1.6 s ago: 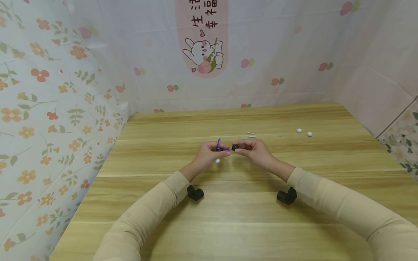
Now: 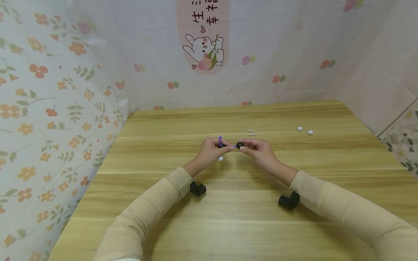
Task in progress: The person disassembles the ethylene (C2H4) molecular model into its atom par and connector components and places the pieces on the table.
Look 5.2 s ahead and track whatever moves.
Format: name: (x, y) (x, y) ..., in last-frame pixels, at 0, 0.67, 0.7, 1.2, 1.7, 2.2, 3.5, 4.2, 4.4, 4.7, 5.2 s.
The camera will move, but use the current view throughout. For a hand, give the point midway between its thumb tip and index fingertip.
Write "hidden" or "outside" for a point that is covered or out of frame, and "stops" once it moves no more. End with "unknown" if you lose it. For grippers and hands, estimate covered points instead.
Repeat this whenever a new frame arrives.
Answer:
black atom ball: (240, 145) (242, 145) (242, 145) (242, 145) (270, 134) (281, 135) (302, 140) (300, 139) (294, 134) stops
black atom ball: (221, 146) (224, 146) (224, 146) (223, 144) (204, 140) (210, 143) (211, 146) (212, 148) (214, 150) (217, 154) (222, 152)
purple connector rod: (220, 141) (223, 141) (223, 141) (223, 139) (203, 136) (209, 139) (209, 141) (211, 143) (214, 145) (217, 145) (225, 144)
purple connector rod: (231, 146) (233, 147) (233, 147) (234, 146) (215, 140) (220, 143) (220, 145) (222, 147) (225, 151) (226, 153) (230, 152)
white atom ball: (221, 158) (222, 159) (222, 159) (223, 157) (206, 153) (210, 156) (211, 158) (213, 159) (214, 162) (216, 162) (220, 160)
left hand: (235, 149) (238, 149) (238, 149) (238, 146) (221, 140) (224, 145) (225, 148) stops
right hand: (242, 145) (245, 146) (245, 145) (245, 145) (267, 133) (283, 133) (302, 141) (302, 140) (302, 139) (301, 139) (293, 139)

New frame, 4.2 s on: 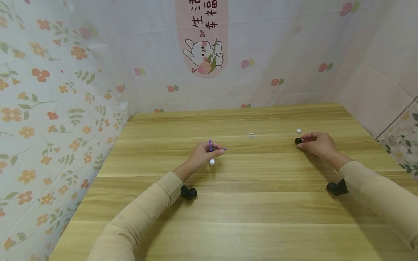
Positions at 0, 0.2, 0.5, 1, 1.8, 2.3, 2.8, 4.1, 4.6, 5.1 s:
black atom ball: (212, 150) (214, 153) (217, 156) (222, 155) (224, 152) (226, 153) (226, 151) (210, 147) (216, 148) (218, 150)
purple connector rod: (210, 145) (213, 147) (216, 147) (224, 146) (229, 149) (233, 151) (234, 149) (255, 138) (253, 147) (248, 149)
purple connector rod: (221, 149) (224, 153) (225, 156) (229, 155) (228, 154) (231, 157) (230, 154) hidden (221, 149) (225, 148)
white atom ball: hidden hidden hidden hidden (214, 150) (218, 147) (218, 146) (202, 140) (208, 141) (211, 142)
white atom ball: (212, 162) (213, 164) (215, 164) (220, 162) (222, 165) (222, 164) (224, 162) (206, 157) (212, 159) (213, 158)
short white connector rod: hidden hidden hidden hidden (219, 152) (222, 151) (222, 149) (207, 143) (212, 146) (214, 146)
left hand: (226, 151) (225, 151) (223, 152) (226, 152) (230, 155) (230, 153) (231, 153) (216, 146) (221, 148) (222, 150)
right hand: (302, 142) (301, 141) (301, 141) (292, 141) (258, 146) (240, 149) (238, 149) (261, 140) (258, 146) (255, 149)

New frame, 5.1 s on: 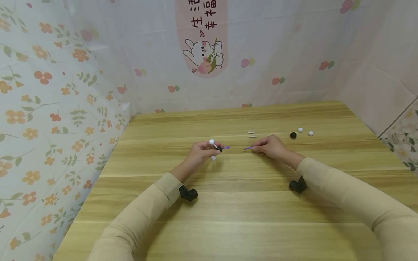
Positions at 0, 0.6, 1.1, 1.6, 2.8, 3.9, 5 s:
purple connector rod: (225, 148) (227, 147) (227, 149) (230, 148) (233, 152) (256, 144) (250, 155)
white atom ball: (214, 158) (214, 157) (215, 158) (218, 158) (223, 162) (210, 158) (208, 161)
left hand: (223, 149) (223, 149) (224, 151) (225, 150) (230, 156) (219, 152) (222, 154)
right hand: (255, 148) (254, 150) (253, 151) (254, 149) (239, 153) (263, 144) (256, 157)

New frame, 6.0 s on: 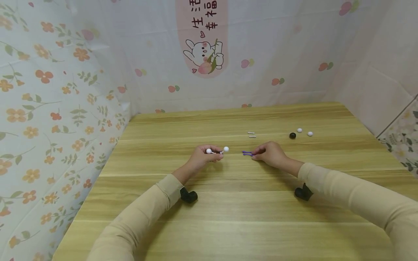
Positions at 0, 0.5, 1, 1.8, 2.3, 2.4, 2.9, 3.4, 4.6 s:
white atom ball: (226, 149) (229, 152) (233, 153) (237, 154) (263, 140) (269, 138) (306, 131) (320, 136) (317, 136)
white atom ball: (209, 151) (212, 149) (216, 151) (219, 150) (213, 147) stops
short white connector rod: (222, 152) (224, 154) (228, 155) (231, 156) (224, 154) stops
short white connector rod: (214, 153) (216, 152) (219, 154) (223, 154) (216, 151) stops
left hand: (225, 155) (227, 156) (231, 158) (233, 159) (225, 156) stops
right hand: (255, 157) (251, 154) (238, 154) (237, 155) (265, 139) (271, 138) (307, 130) (321, 135) (319, 134)

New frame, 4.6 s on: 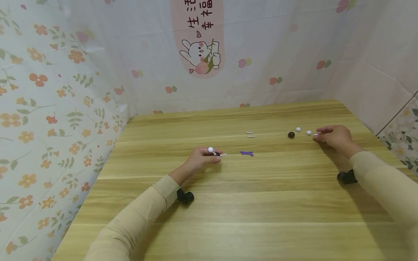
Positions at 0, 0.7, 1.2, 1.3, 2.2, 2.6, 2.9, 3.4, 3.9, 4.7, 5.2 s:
short white connector rod: (223, 154) (225, 155) (227, 155) (227, 155) (229, 157) (245, 145) (253, 138) stops
right hand: (318, 133) (284, 135) (254, 145) (247, 148) (233, 158) (248, 147) (257, 139) (256, 138) (255, 139) (255, 138) (248, 142)

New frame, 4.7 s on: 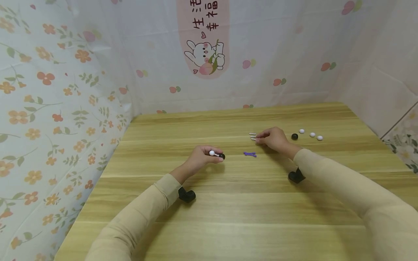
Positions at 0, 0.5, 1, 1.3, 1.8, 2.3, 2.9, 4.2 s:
black atom ball: (222, 156) (226, 156) (229, 155) (230, 155) (234, 155) (236, 154) (267, 144) (303, 140)
white atom ball: (212, 153) (216, 155) (218, 153) (220, 154) (224, 155) (225, 155) (219, 155) (220, 155)
short white connector rod: (216, 155) (220, 156) (223, 154) (225, 154) (228, 155) (230, 155) (225, 155) (226, 155)
right hand: (258, 139) (251, 143) (239, 152) (236, 155) (235, 156) (237, 155) (270, 144) (302, 140)

